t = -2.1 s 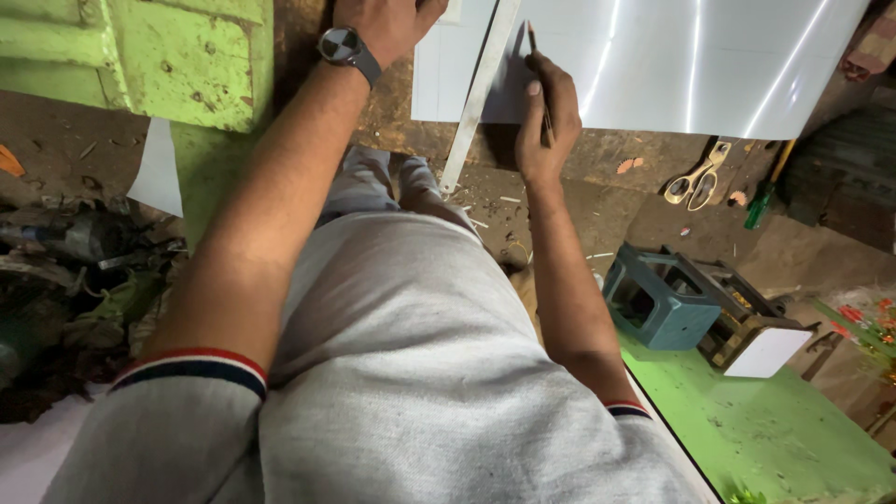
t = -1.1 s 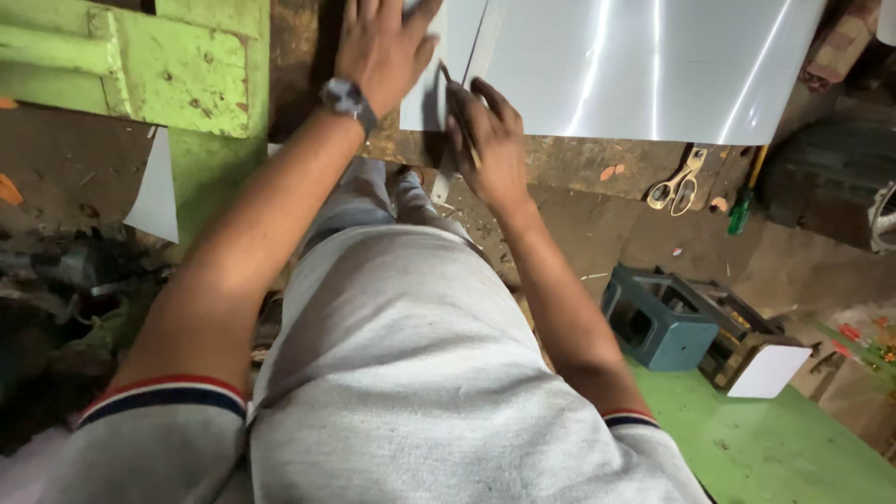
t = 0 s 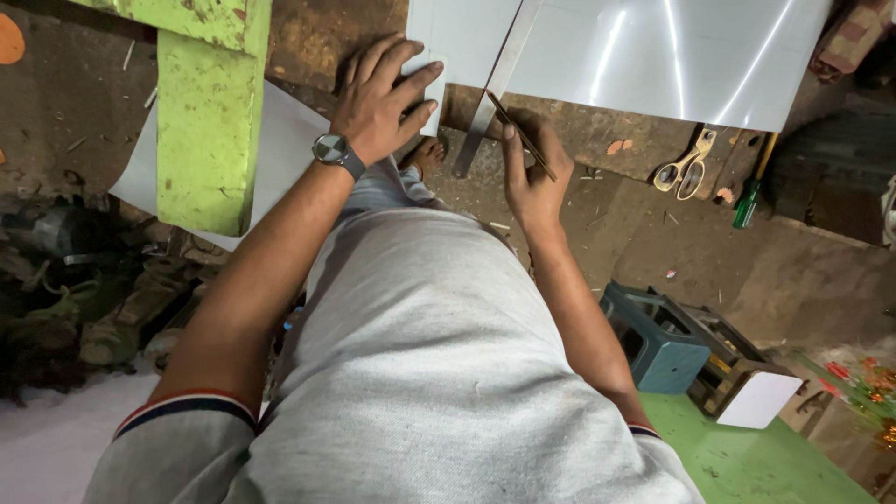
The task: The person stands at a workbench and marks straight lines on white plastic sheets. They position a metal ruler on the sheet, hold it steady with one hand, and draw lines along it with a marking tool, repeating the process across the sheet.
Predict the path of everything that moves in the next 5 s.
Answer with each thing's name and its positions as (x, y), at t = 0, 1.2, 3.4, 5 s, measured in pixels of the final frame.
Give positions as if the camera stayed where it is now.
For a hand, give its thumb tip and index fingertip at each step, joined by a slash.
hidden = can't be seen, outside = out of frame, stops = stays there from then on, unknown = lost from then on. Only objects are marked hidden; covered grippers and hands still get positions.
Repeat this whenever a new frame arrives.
metal ruler: (503, 70) (503, 70) (431, 55) hidden
pencil: (521, 136) (468, 94) (470, 91) (484, 43)
small white plastic strip: (433, 95) (428, 93) (369, 63) hidden
right hand: (511, 128)/(516, 114) (457, 92)/(458, 78) (426, 121)/(461, 79) (464, 44)/(472, 8)

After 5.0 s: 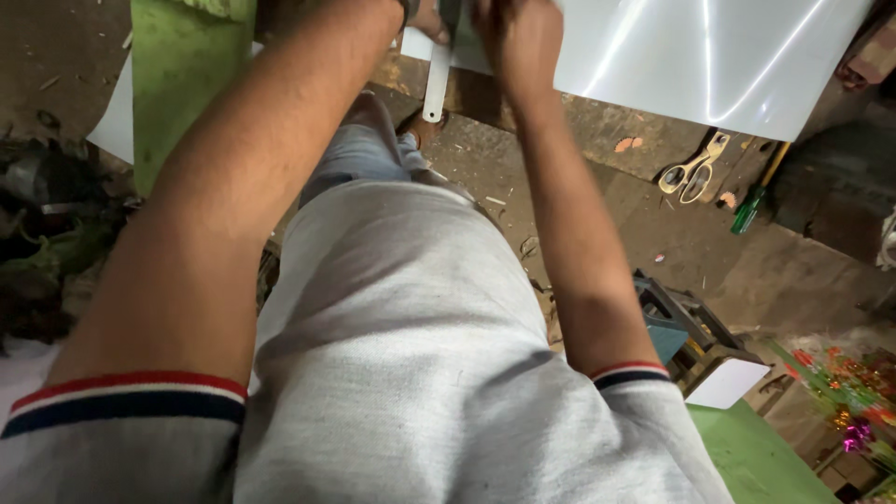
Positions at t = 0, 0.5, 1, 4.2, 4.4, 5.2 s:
metal ruler: hidden hidden (490, 32) (532, 4) (558, 39) (540, 51)
pencil: (497, 17) (480, 129) (567, 61) (496, 67) (504, 74) (530, 103)
small white plastic strip: hidden hidden hidden hidden outside (440, 67)
right hand: (476, 16)/outside (484, 101)/(476, 81) (558, 51)/(565, 24) (491, 54)/(499, 16) (494, 63)/(508, 19) (511, 69)/(513, 60)

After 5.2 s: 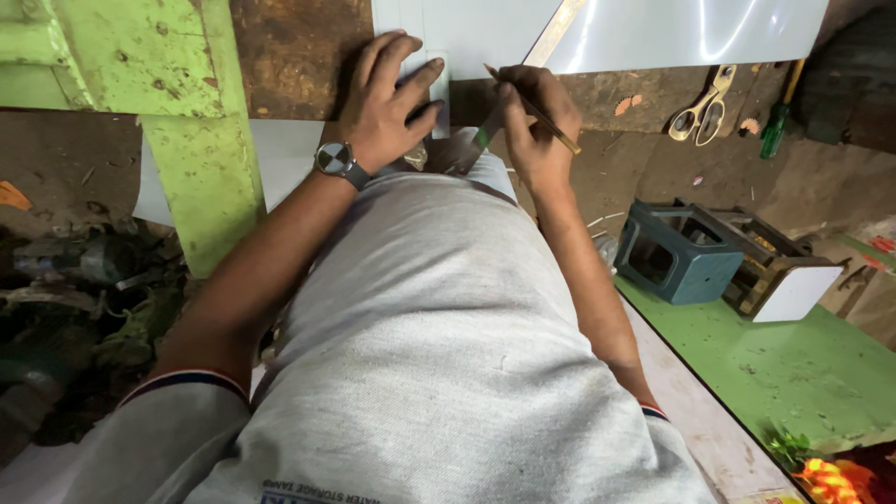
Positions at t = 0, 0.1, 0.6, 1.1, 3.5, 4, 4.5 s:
metal ruler: (532, 59) (532, 59) (532, 59) (532, 59) (457, 53) (457, 63) (460, 68)
pencil: (533, 111) (526, 110) (499, 108) (480, 99) (500, 80) stops
small white plastic strip: (440, 95) (438, 96) (439, 95) (438, 94) (395, 59) stops
left hand: (432, 108)/(437, 65) (431, 107)/(438, 68) (431, 106)/(437, 66) (424, 112)/(436, 66) (454, 53)/(405, 14) (453, 61)/(401, 28) (471, 69)/(417, 35)
right hand: (508, 86)/(507, 75) (500, 87)/(505, 79) (475, 88)/(478, 78) (460, 89)/(463, 70) (451, 124)/(492, 50) stops

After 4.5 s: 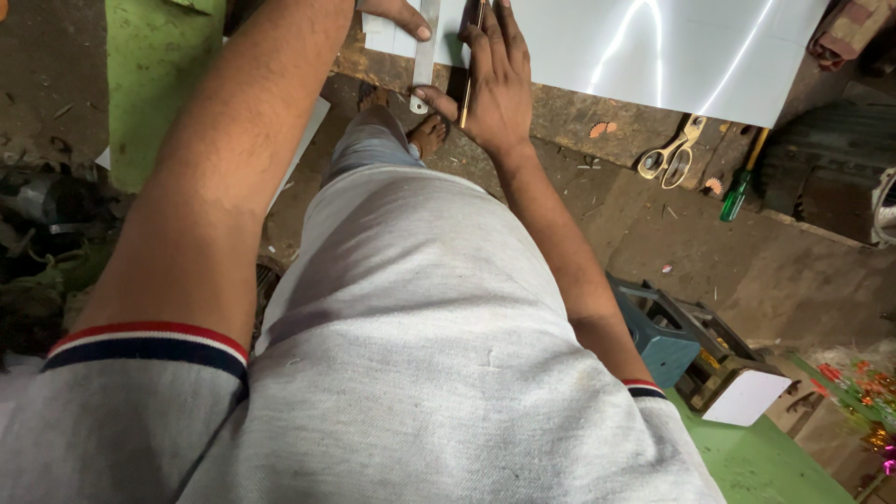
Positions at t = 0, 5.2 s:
metal ruler: (427, 25) (535, 55)
pencil: (470, 64) (516, 95)
right hand: (415, 90)/(470, 30) (507, 93)/(515, 61)

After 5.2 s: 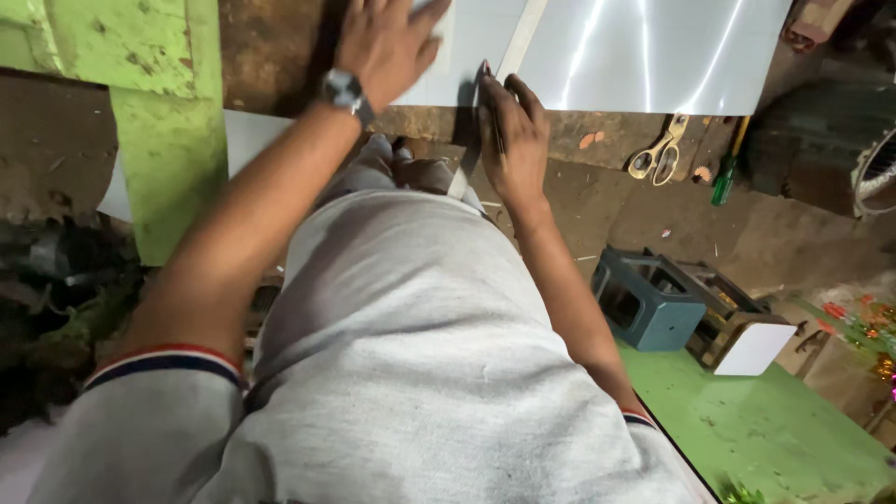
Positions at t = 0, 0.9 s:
metal ruler: (507, 70) (495, 109)
pencil: (493, 109) (510, 158)
right hand: (484, 109)/(488, 78) (494, 142)/(495, 125)

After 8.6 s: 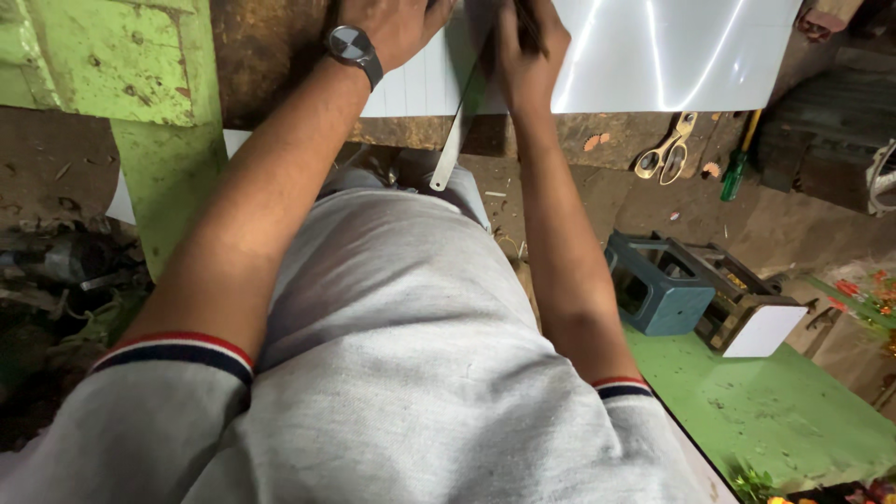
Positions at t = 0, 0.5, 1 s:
metal ruler: (476, 87) (476, 87) (527, 109)
pencil: (529, 21) (535, 77) (540, 129)

